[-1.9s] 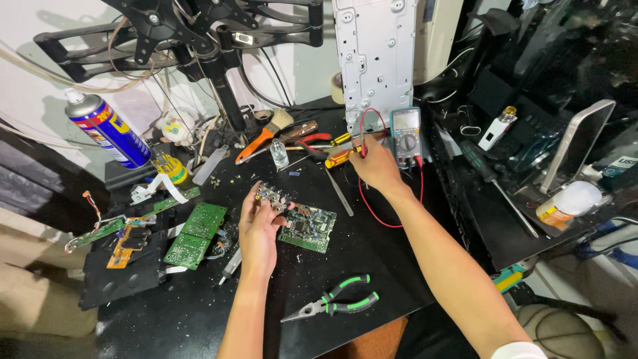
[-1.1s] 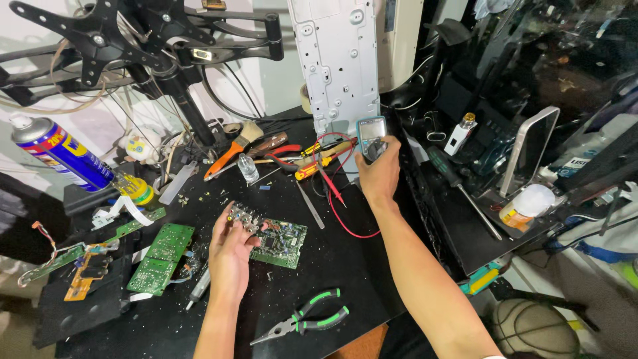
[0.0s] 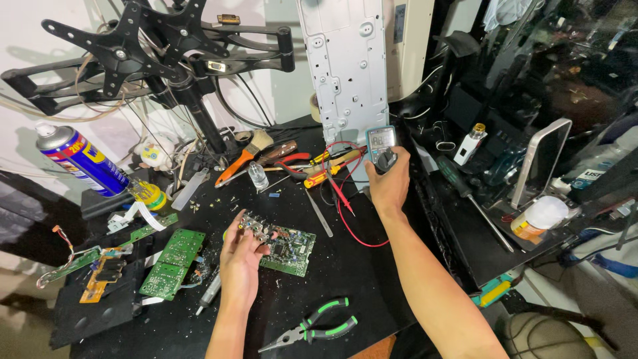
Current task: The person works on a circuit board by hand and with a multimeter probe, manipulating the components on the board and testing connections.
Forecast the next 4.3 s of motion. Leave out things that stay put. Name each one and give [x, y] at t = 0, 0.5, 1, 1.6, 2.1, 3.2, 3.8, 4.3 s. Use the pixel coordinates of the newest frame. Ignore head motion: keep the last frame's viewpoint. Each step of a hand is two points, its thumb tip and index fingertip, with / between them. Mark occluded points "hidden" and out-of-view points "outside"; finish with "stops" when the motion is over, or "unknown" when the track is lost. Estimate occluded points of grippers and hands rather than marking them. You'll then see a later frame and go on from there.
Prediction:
black RCA jack connector block: [257, 228] [255, 228] [257, 227] [252, 231] [252, 233] [239, 241] [202, 249] [198, 209]
red multimeter probe: [341, 193] [341, 193] [341, 193] [333, 185] [314, 196] [267, 212] [223, 212] [249, 189]
black multimeter probe: [334, 191] [334, 191] [334, 191] [318, 188] [303, 185] [256, 211] [207, 205] [230, 174]
left hand: [248, 231]/[245, 210] [248, 230]/[245, 209] [248, 232]/[245, 209] [245, 234]/[240, 210] [239, 235]/[241, 212] [256, 233]/[247, 223] [215, 236]/[210, 230] [218, 203]/[213, 189]
right hand: [367, 164]/[395, 150] [366, 164]/[396, 150] [366, 166]/[397, 151] [327, 192]/[333, 177] [310, 189]/[315, 174] [264, 217]/[267, 204] [217, 207]/[213, 190] [246, 176]/[230, 175]

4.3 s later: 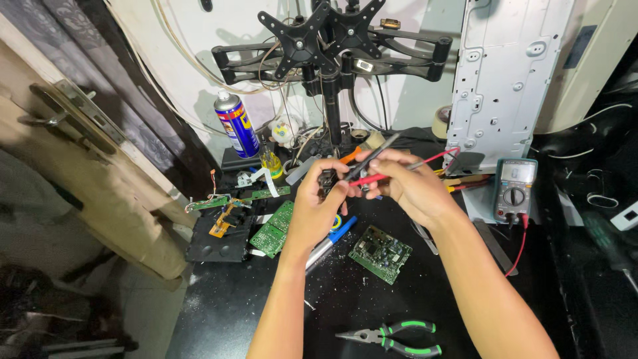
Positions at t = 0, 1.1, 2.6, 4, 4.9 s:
black RCA jack connector block: [329, 182] [341, 166] [353, 162] [368, 164] [368, 165]
red multimeter probe: [377, 177] [404, 167] [419, 163] [425, 159] [420, 164]
black multimeter probe: [369, 160] [399, 146] [418, 142] [428, 140] [423, 146]
left hand: [346, 182]/[346, 169] [329, 161]/[341, 134] [349, 165]/[345, 136] [365, 169]/[367, 146] [356, 163]/[360, 136]
right hand: [377, 165]/[362, 160] [403, 154]/[395, 140] [418, 149]/[422, 135] [418, 148]/[414, 136] [418, 153]/[413, 140]

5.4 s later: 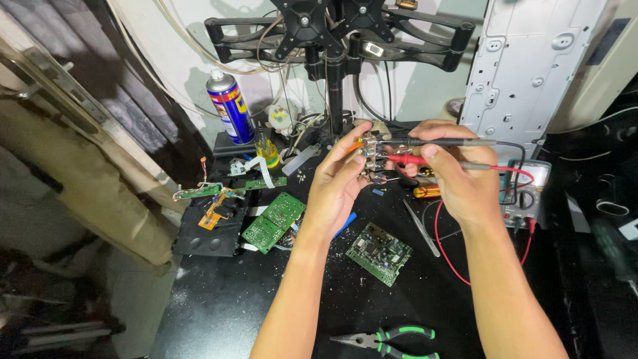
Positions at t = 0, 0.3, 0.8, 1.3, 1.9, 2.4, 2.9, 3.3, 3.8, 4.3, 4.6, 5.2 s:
left hand: [362, 157]/[368, 125] [362, 156]/[368, 125] [360, 156]/[365, 124] [355, 151]/[359, 122] [357, 151]/[361, 121] [357, 151]/[359, 120] [357, 153]/[358, 122] [358, 153]/[359, 122] [356, 153]/[359, 123] [356, 154]/[359, 123] [357, 153]/[359, 122] [353, 150]/[354, 119]
right hand: [428, 149]/[424, 138] [424, 148]/[422, 138] [423, 146]/[416, 138] [420, 149]/[414, 139] stops

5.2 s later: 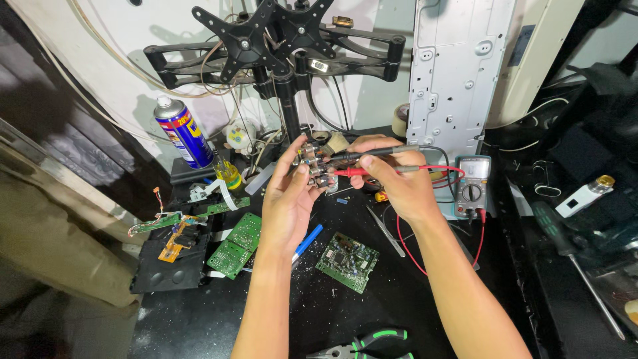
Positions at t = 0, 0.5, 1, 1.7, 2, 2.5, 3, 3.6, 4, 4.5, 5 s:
left hand: [305, 166]/[304, 136] [303, 164]/[303, 136] [302, 166]/[301, 138] [303, 167]/[302, 138] [302, 167]/[302, 139] [302, 167]/[302, 139] [300, 165]/[303, 137] [300, 166]/[304, 137] [299, 166]/[307, 138] [301, 166]/[311, 139] [294, 166]/[309, 151]

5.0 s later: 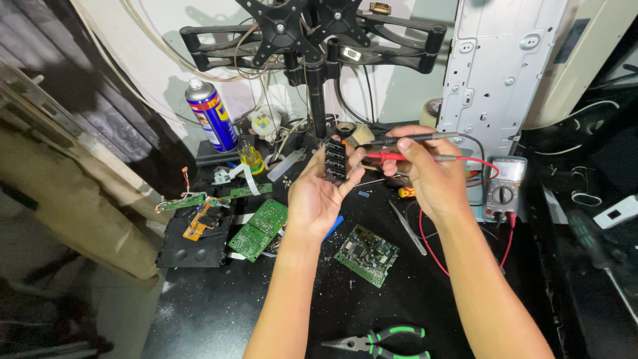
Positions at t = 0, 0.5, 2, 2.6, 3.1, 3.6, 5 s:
black RCA jack connector block: [335, 161] [335, 170] [340, 172] [343, 173] [338, 169] [345, 171] [345, 163]
red multimeter probe: [407, 157] [404, 162] [402, 165] [404, 164] [418, 156] [429, 173] [398, 166]
black multimeter probe: [409, 139] [406, 142] [404, 146] [406, 145] [416, 139] [423, 158] [399, 147]
left hand: [321, 153]/[338, 139] [317, 148]/[345, 145] [323, 152]/[346, 146] [327, 153]/[349, 145] [325, 151]/[344, 140] [332, 157]/[350, 142] [330, 157]/[344, 139]
right hand: [404, 141]/[397, 134] [400, 148]/[392, 139] [394, 153]/[387, 142] [395, 151]/[388, 142] [413, 140]/[403, 138] [419, 166]/[414, 163] [399, 144]/[388, 142]

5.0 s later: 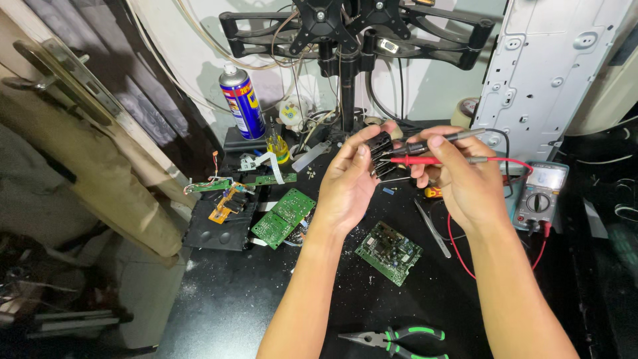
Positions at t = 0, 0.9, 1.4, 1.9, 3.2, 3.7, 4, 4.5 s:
black RCA jack connector block: [379, 155] [375, 166] [382, 174] [381, 173] [375, 169] [376, 157] [376, 158] [409, 194]
red multimeter probe: [435, 161] [451, 168] [463, 170] [461, 171] [462, 174] [469, 222] [469, 239] hidden
black multimeter probe: [437, 142] [446, 149] [456, 152] [456, 152] [457, 157] hidden hidden hidden
left hand: [365, 147]/[379, 130] [399, 167]/[392, 158] [401, 183]/[402, 169] [406, 184]/[398, 171] [389, 169]/[389, 169] [376, 156]/[374, 126] [381, 160]/[377, 134] [421, 211]/[422, 179]
right hand: [437, 139]/[426, 135] [439, 156]/[430, 147] [454, 156]/[445, 145] [449, 159]/[441, 149] [451, 159]/[441, 149] [439, 203]/[452, 199] [435, 222]/[451, 213] [443, 188]/[422, 185]

